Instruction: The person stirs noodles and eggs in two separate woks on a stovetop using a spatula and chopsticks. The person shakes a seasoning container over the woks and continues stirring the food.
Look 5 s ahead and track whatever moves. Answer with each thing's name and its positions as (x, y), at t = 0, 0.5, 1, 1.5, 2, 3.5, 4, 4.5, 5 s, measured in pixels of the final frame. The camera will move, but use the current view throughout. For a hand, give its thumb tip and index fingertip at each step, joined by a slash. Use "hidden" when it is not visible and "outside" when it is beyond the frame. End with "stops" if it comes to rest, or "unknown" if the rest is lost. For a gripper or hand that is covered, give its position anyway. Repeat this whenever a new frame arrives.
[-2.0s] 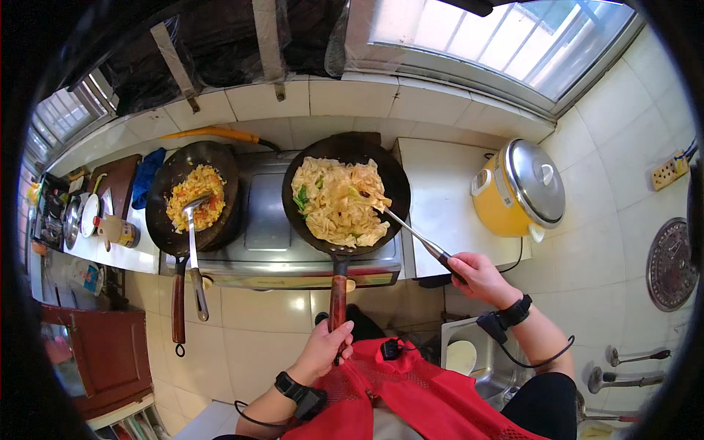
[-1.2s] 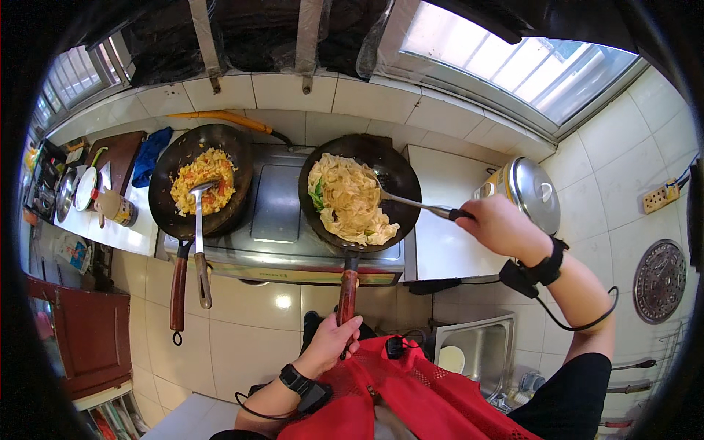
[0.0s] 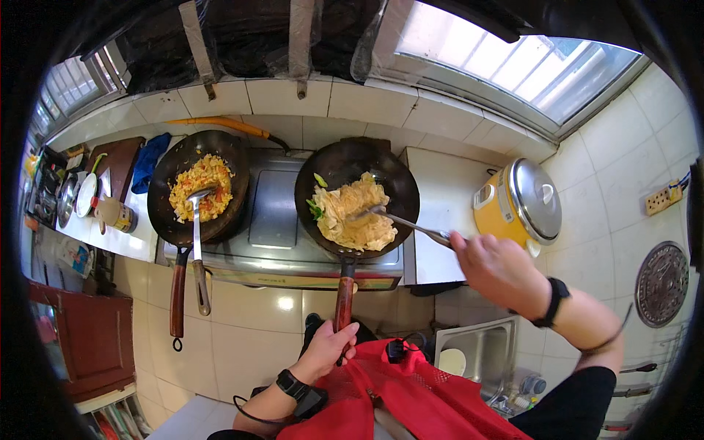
metal spatula with black handle: (407, 223) (422, 186) (421, 221) (378, 232) (374, 262) (374, 262) (374, 262) (375, 246) (336, 197)
pair of wooden chopsticks: hidden hidden hidden hidden hidden hidden (421, 335) (477, 308) (432, 246)
left hand: (356, 326)/(350, 333) (356, 326)/(350, 334) (352, 327)/(346, 336) (318, 349)/(309, 325) (364, 363)/(370, 341) outside (389, 383)/(391, 381) (381, 319)/(373, 284) (310, 238)/(297, 226)
right hand: (474, 257)/(462, 236) (464, 194)/(476, 200) (462, 249)/(457, 253) (389, 298)/(398, 271) (433, 355)/(468, 335) unknown

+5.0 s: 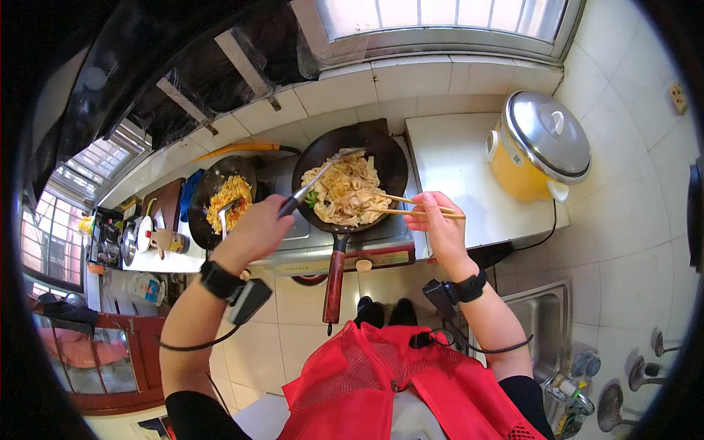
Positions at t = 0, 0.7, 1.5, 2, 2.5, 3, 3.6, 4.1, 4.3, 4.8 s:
metal spatula with black handle: (312, 181) (295, 189) (272, 192) (293, 209) (274, 199) (277, 198) (276, 192) (267, 195) (275, 205) (278, 208)
pair of wooden chopsticks: (416, 208) (389, 181) (352, 208) (389, 187) (387, 177) (407, 176) (397, 162) (399, 183) (408, 185) (384, 176)
stir-fried flat noodles: (347, 190) (347, 187) (350, 182) (356, 184) (346, 176) (355, 185) (348, 175) (350, 183) (354, 186) (345, 181)
left hand: (289, 219)/(282, 212) (273, 218)/(275, 227) (253, 228)/(250, 236) (271, 236)/(280, 242) (246, 235)/(257, 238) (260, 230)/(258, 237) (248, 226)/(262, 230) (244, 237)/(249, 240) (258, 245)/(258, 250) (254, 242)/(266, 245)
right hand: (428, 193)/(417, 201) (392, 166)/(384, 173) (340, 201)/(343, 202) (390, 173)/(382, 180) (397, 162)/(386, 168) (409, 165)/(406, 170) (404, 148)/(393, 151) (405, 167)/(398, 171) (410, 170)/(406, 175) (393, 163)/(383, 167)

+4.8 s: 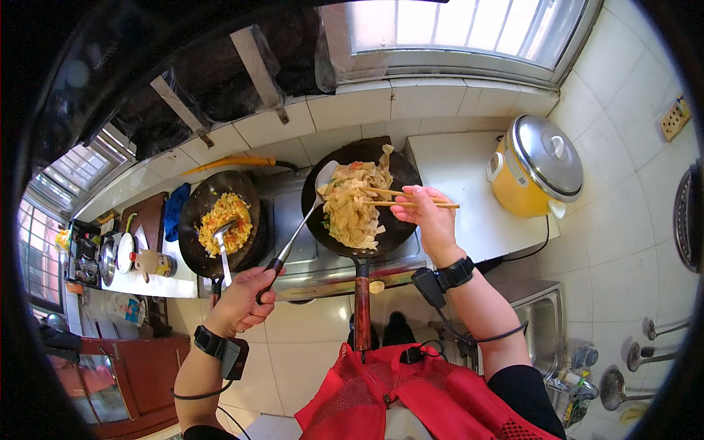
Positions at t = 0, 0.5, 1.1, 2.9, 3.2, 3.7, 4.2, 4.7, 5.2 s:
metal spatula with black handle: (296, 233) (301, 211) (298, 219) (315, 224) (300, 227) (286, 226) (289, 227) (297, 235) (289, 230)
pair of wooden chopsticks: (407, 199) (421, 185) (427, 214) (403, 207) (405, 212) (417, 219) (392, 241) (391, 208) (419, 204)
left hand: (271, 272)/(283, 275) (286, 251)/(281, 260) (270, 270)/(272, 273) (293, 260)/(298, 266) (271, 269)/(284, 272) (259, 275)/(267, 276) (270, 273)/(268, 278) (270, 275)/(282, 278) (267, 281)/(265, 286)
right hand: (417, 186)/(405, 190) (421, 177)/(418, 180) (427, 203)/(421, 207) (403, 200)/(400, 204) (409, 200)/(402, 203) (421, 208)/(412, 210) (385, 235)/(387, 235) (397, 200)/(394, 205) (405, 197)/(410, 200)

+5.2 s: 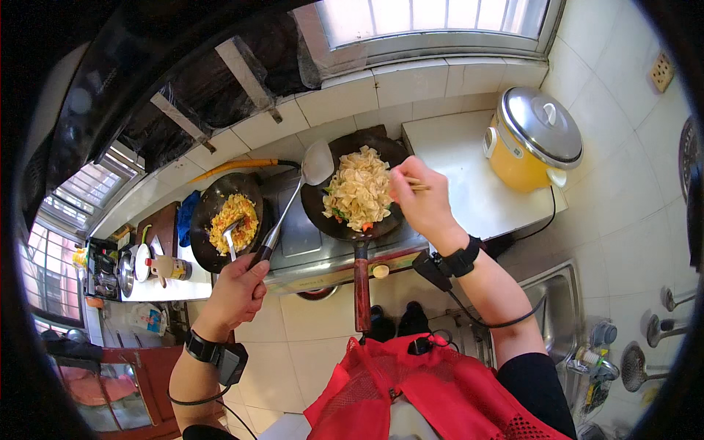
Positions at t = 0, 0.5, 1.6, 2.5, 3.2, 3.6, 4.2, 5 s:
metal spatula with black handle: (284, 216) (279, 211) (282, 203) (291, 210) (279, 212) (282, 220) (310, 222) (283, 206)
pair of wooden chopsticks: (407, 180) (436, 280) (378, 293) (420, 193) (402, 162) (390, 212) (401, 189) (413, 163)
stir-fried flat noodles: (360, 188) (360, 188) (360, 188) (360, 188) (345, 184) (343, 191) (355, 180) (346, 177)
round yellow stove knob: (381, 271) (381, 271) (365, 259) (380, 270) stops
left hand: (266, 265)/(265, 270) (245, 253)/(260, 252) (233, 237)/(256, 240) (265, 245)/(264, 251) (257, 257)/(263, 259) (266, 263)/(267, 263) (294, 254)/(292, 262) (262, 249)/(264, 257)
right hand: (392, 175)/(398, 178) (432, 246)/(428, 243) (365, 274)/(363, 274) (426, 181)/(421, 188) (412, 144)/(397, 151) (374, 200)/(368, 206) (401, 175)/(394, 182) (427, 145)/(413, 151)

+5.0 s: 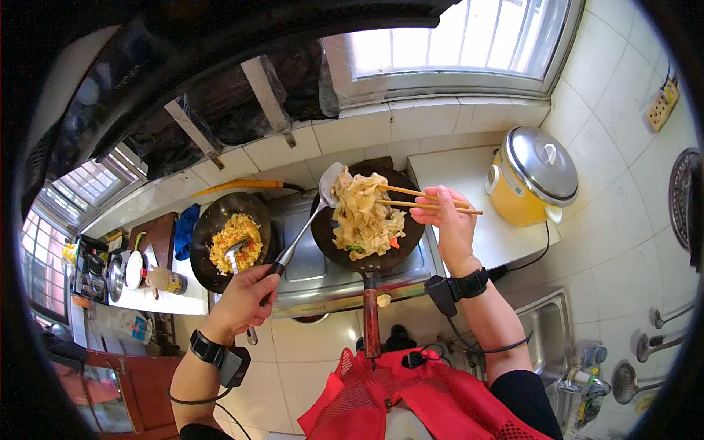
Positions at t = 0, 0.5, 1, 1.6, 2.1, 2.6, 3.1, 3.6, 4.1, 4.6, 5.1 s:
metal spatula with black handle: (299, 235) (316, 236) (299, 233) (296, 235) (305, 241) (300, 239) (296, 246) (305, 252) (299, 240) (317, 245) (299, 230)
pair of wooden chopsticks: (427, 202) (411, 202) (422, 197) (434, 209) (413, 223) (414, 202) (419, 234) (408, 216) (428, 210) (405, 214) (428, 196)
stir-fried flat noodles: (366, 213) (369, 216) (365, 210) (371, 229) (372, 225) (362, 218) (362, 222) (359, 216) (366, 214) stops
left hand: (277, 277)/(278, 285) (298, 268)/(296, 277) (273, 276)/(277, 280) (270, 284)/(272, 289) (290, 277)/(287, 283) (275, 280)/(279, 285) (278, 290)/(274, 287) (281, 292)/(286, 298) (281, 282)/(280, 290) (299, 278)/(298, 285) (276, 279)/(275, 286)
right hand: (442, 186)/(427, 190) (414, 189)/(409, 195) (433, 182)/(421, 187) (443, 195)/(434, 200) (424, 214)/(419, 219) (426, 189)/(415, 193) (422, 221)/(418, 228) (417, 203)/(408, 209) (433, 195)/(425, 202) (402, 203)/(397, 207) (437, 181)/(426, 186)

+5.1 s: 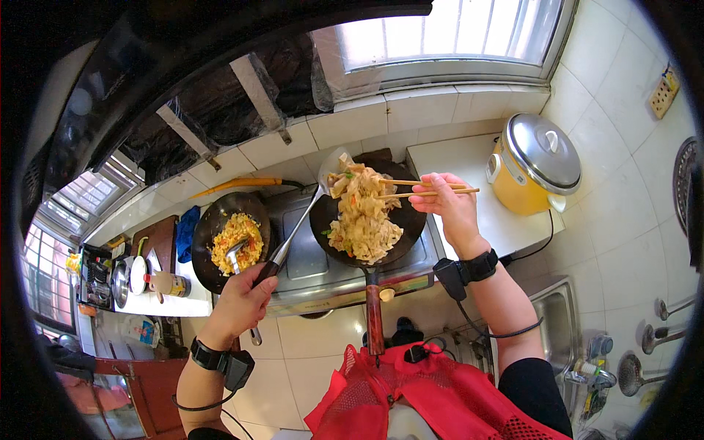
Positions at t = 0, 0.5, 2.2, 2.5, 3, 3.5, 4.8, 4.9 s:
metal spatula with black handle: (296, 229) (306, 244) (337, 272) (339, 279) (344, 297) (337, 340) (390, 383) (389, 383)
pair of wooden chopsticks: (427, 189) (417, 216) (410, 224) (427, 213) (438, 210) (485, 234) (540, 288) (530, 288)
left hand: (275, 280)/(274, 287) (291, 301)/(282, 283) (319, 323)/(332, 319) (318, 331)/(333, 326) (317, 346)/(335, 341) (287, 390)/(310, 387) outside outside
right hand: (436, 173)/(425, 178) (412, 202)/(413, 209) (421, 211)/(418, 217) (455, 197)/(442, 209) (474, 192)/(463, 203) (526, 190)/(519, 209) (560, 212)/(555, 232) (556, 220)/(550, 240)

